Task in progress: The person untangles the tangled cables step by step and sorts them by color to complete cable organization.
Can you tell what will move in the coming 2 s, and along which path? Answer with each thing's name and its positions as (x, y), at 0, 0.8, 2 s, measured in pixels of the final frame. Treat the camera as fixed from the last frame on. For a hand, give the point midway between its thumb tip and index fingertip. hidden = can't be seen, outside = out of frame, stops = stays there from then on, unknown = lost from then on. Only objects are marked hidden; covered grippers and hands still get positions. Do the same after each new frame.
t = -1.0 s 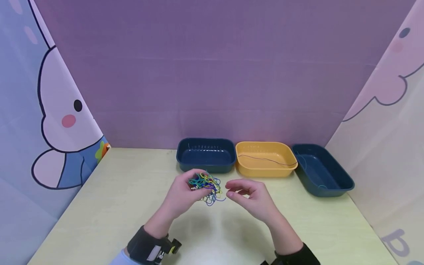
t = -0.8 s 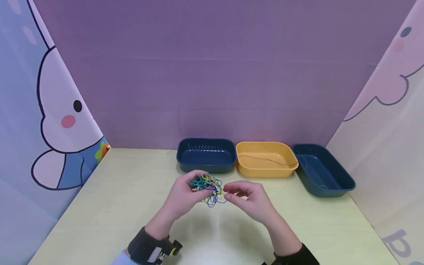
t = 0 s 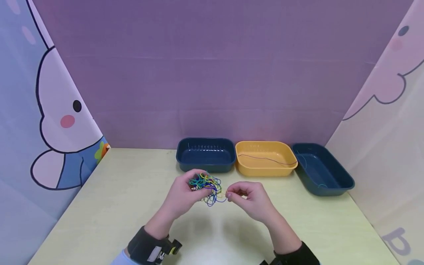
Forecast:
right hand: (224, 190) (233, 188) unknown

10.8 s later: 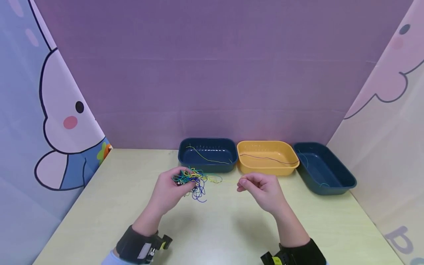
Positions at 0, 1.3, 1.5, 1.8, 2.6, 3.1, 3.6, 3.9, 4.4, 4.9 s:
tangled bundle of colored cables: (191, 180) (189, 179) (189, 179) (196, 183) (206, 190) (206, 189) (203, 188) (201, 187) (197, 185) (195, 184)
left hand: (193, 176) (192, 175) (192, 175) (197, 178) (206, 185) (207, 185) (205, 184) (202, 184) (198, 183) (196, 181)
right hand: (237, 179) (244, 175) (244, 175) (236, 181) (219, 190) (220, 190) (223, 188) (226, 185) (231, 182) (233, 182)

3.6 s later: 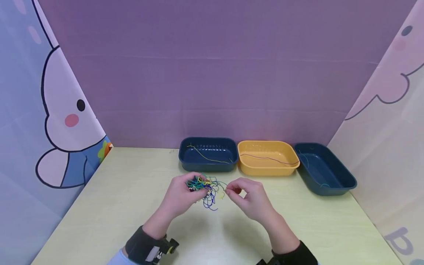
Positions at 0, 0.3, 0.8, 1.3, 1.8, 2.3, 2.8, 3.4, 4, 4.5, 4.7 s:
tangled bundle of colored cables: (204, 187) (202, 186) (198, 185) (196, 183) (179, 172) (172, 170) (163, 166) (137, 160) (129, 159) (132, 159) (135, 160)
yellow cable: hidden (220, 183) (222, 183) (223, 182) (221, 171) (221, 168) (227, 161) (246, 159) (251, 162) stops
green cable: (221, 184) (221, 185) (222, 184) (223, 183) (222, 175) (225, 174) (231, 171) (247, 162) (255, 160) stops
blue cable: hidden hidden hidden hidden hidden hidden hidden (167, 155) (163, 174) (167, 172) (175, 186)
left hand: (205, 184) (203, 183) (199, 182) (196, 180) (182, 170) (176, 167) (167, 162) (143, 154) (137, 150) (137, 150) (144, 151)
right hand: (224, 187) (227, 184) (232, 181) (234, 182) (246, 176) (252, 174) (259, 171) (275, 166) (276, 165) unknown

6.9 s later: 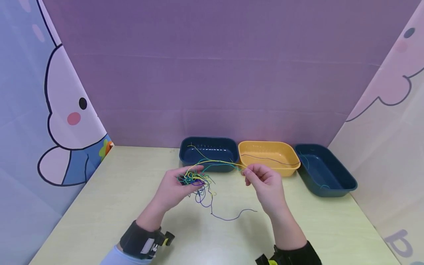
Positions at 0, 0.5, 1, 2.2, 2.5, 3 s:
tangled bundle of colored cables: (195, 182) (196, 183) (194, 182) (156, 165) stops
yellow cable: (215, 161) (208, 170) (209, 172) (244, 154) stops
green cable: (219, 164) (213, 173) (211, 178) (172, 154) stops
blue cable: (226, 219) (226, 221) (226, 227) (195, 193) stops
left hand: (201, 174) (203, 176) (201, 178) (163, 159) stops
right hand: (242, 169) (233, 174) (229, 178) (271, 163) stops

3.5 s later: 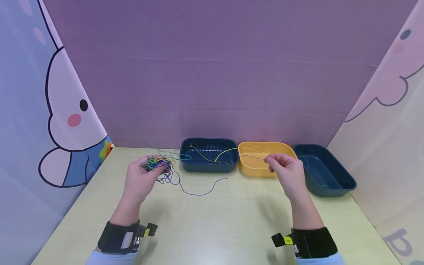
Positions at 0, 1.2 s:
yellow cable: (240, 148) (214, 146)
right hand: (262, 156) (228, 147)

